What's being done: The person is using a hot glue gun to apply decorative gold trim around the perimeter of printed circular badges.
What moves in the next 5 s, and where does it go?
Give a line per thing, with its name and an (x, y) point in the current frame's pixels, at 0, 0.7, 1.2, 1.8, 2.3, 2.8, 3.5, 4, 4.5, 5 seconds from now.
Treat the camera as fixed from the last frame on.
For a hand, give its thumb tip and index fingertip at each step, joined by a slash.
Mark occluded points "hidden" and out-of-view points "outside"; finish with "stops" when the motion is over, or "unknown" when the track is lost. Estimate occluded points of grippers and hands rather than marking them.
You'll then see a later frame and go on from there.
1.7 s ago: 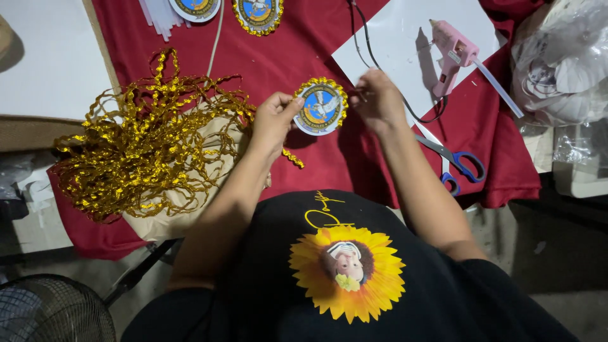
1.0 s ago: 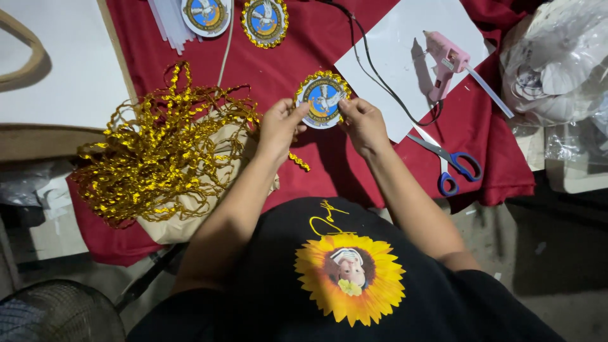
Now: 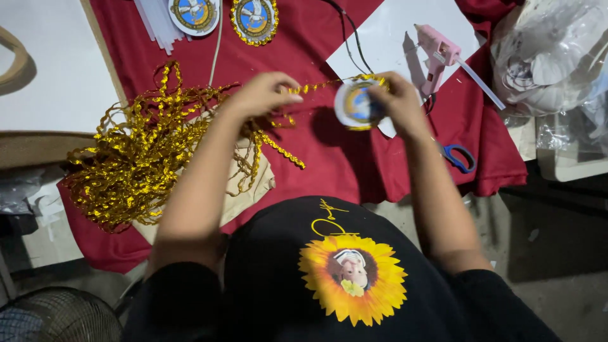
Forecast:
round printed badge with partial gold trim: (360, 104) (324, 139) (293, 126) (267, 130) stops
left hand: (299, 101)/(297, 90) (210, 86)/(200, 80) (281, 112)/(285, 115) (260, 110)/(267, 119) (260, 108)/(265, 118) (260, 110)/(265, 118) stops
right hand: (370, 89)/(371, 83) (337, 118)/(334, 115) (338, 119)/(337, 123) (310, 111)/(312, 87) (306, 122)/(312, 91) (298, 117)/(301, 90) (317, 82)/(326, 57) (317, 83)/(327, 58) (318, 80)/(327, 59) (316, 78)/(328, 56)

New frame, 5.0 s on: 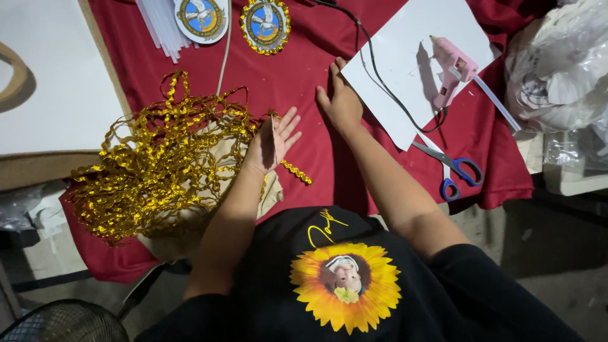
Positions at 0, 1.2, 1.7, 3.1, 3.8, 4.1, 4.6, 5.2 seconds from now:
round printed badge with partial gold trim: (272, 140) (273, 136) (278, 131) (329, 122) (328, 124) (330, 125) (314, 133) (311, 130)
left hand: (269, 118)/(275, 127) (269, 113)/(278, 123) (267, 113)/(279, 105) (320, 106)/(318, 102) (208, 85)/(211, 77) (317, 122)/(317, 120) (318, 115)/(319, 115) (310, 131)/(305, 124)
right hand: (323, 86)/(336, 63) (319, 158)/(315, 130) (324, 119)/(320, 106) (353, 121)/(354, 111) (349, 120)/(349, 113) (350, 114)/(351, 108) (330, 128)/(330, 122) (444, 87)/(474, 78)

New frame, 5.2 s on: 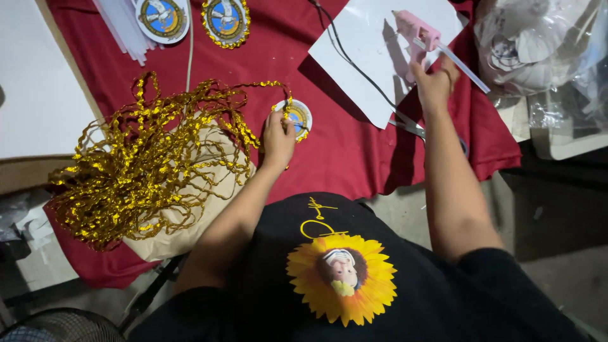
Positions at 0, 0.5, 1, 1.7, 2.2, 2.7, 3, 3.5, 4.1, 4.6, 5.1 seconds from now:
pink hot glue gun: (417, 37) (409, 26) (423, 35) (470, 16) (460, 31) (465, 39) (530, 43) (520, 58) (456, 83) (378, 93) (373, 92)
tangled bundle of gold trim: (147, 166) (145, 168) (147, 168) (145, 168) (153, 166) (153, 166) (153, 166) (153, 166) (153, 166) (153, 166) (142, 178)
left hand: (289, 120)/(283, 115) (286, 119)/(280, 118) (286, 122)/(280, 118) (285, 124)/(278, 116) (307, 114)/(282, 95) (419, 30)/(414, 21) (394, 32)/(395, 32) outside (322, 96)/(314, 96) (309, 115)/(307, 114) (302, 130)/(305, 126)
right hand: (418, 61)/(447, 48) (413, 40)/(421, 37) (414, 49)/(419, 46) (467, 26)/(462, 20) (457, 41)/(452, 30) (465, 53)/(456, 35) (527, 59)/(517, 41) (517, 81)/(505, 61) (450, 100)/(443, 87) (386, 103)/(381, 101) (382, 103)/(378, 102)

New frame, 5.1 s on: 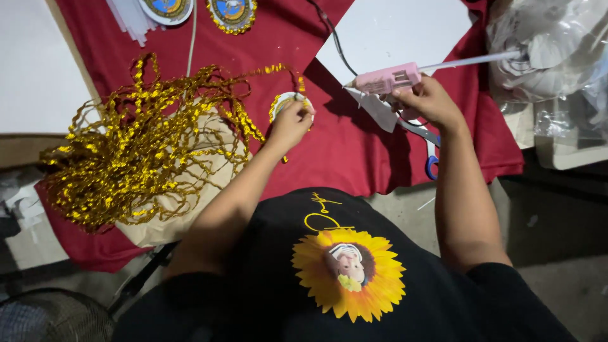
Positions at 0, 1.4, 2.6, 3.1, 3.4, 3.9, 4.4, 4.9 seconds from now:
pink hot glue gun: (388, 81) (334, 103) (334, 103) (337, 100) (339, 99) (342, 96) (342, 94) (344, 99)
left hand: (311, 116)/(313, 112) (294, 124)/(292, 116) stops
right hand: (396, 93)/(391, 92) (339, 113)/(344, 106) (338, 114)/(347, 105) (342, 111)/(349, 100) (343, 111)/(350, 101) (345, 108)/(356, 100) (345, 108)/(356, 99) (347, 116)/(360, 106)

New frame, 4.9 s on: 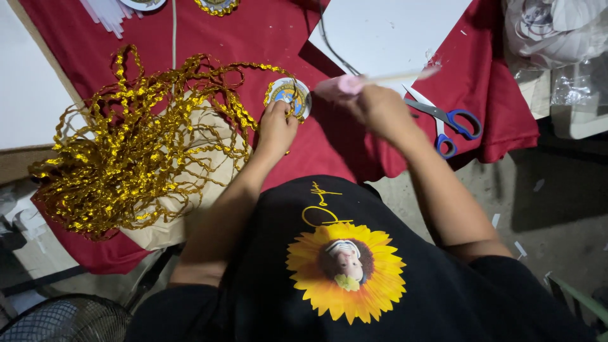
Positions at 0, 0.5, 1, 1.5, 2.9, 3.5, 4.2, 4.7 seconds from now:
pink hot glue gun: (339, 88) (432, 24) (434, 29) stops
left hand: (291, 116)/(287, 108) (291, 115)/(288, 106) (295, 111)/(289, 102) (306, 120)/(292, 111) (297, 124)/(299, 120) (297, 130)/(303, 117) (297, 132)/(305, 114) (298, 131)/(307, 112)
right hand: (345, 104)/(358, 92) (424, 38)/(430, 31) (326, 115)/(331, 108) (298, 100)/(305, 102) (319, 105)/(322, 98) (316, 101)/(320, 95) (315, 98)/(320, 90) (314, 99)/(318, 87)

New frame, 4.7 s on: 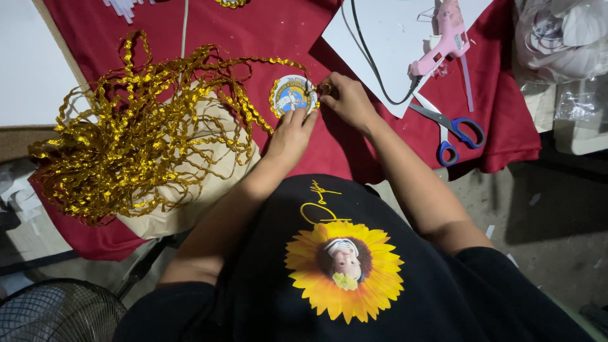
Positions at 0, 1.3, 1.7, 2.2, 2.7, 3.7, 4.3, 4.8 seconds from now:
left hand: (304, 130)/(315, 111) (307, 125)/(314, 103) (308, 126)/(315, 104) (308, 124)/(315, 102) (301, 127)/(310, 99) (299, 120)/(306, 101) stops
right hand: (322, 99)/(327, 87) (323, 95)/(323, 86) (319, 93)/(319, 85) (320, 92)/(321, 86) (330, 100)/(329, 90) (326, 112)/(319, 95) (328, 115)/(317, 95) (332, 125)/(315, 109)

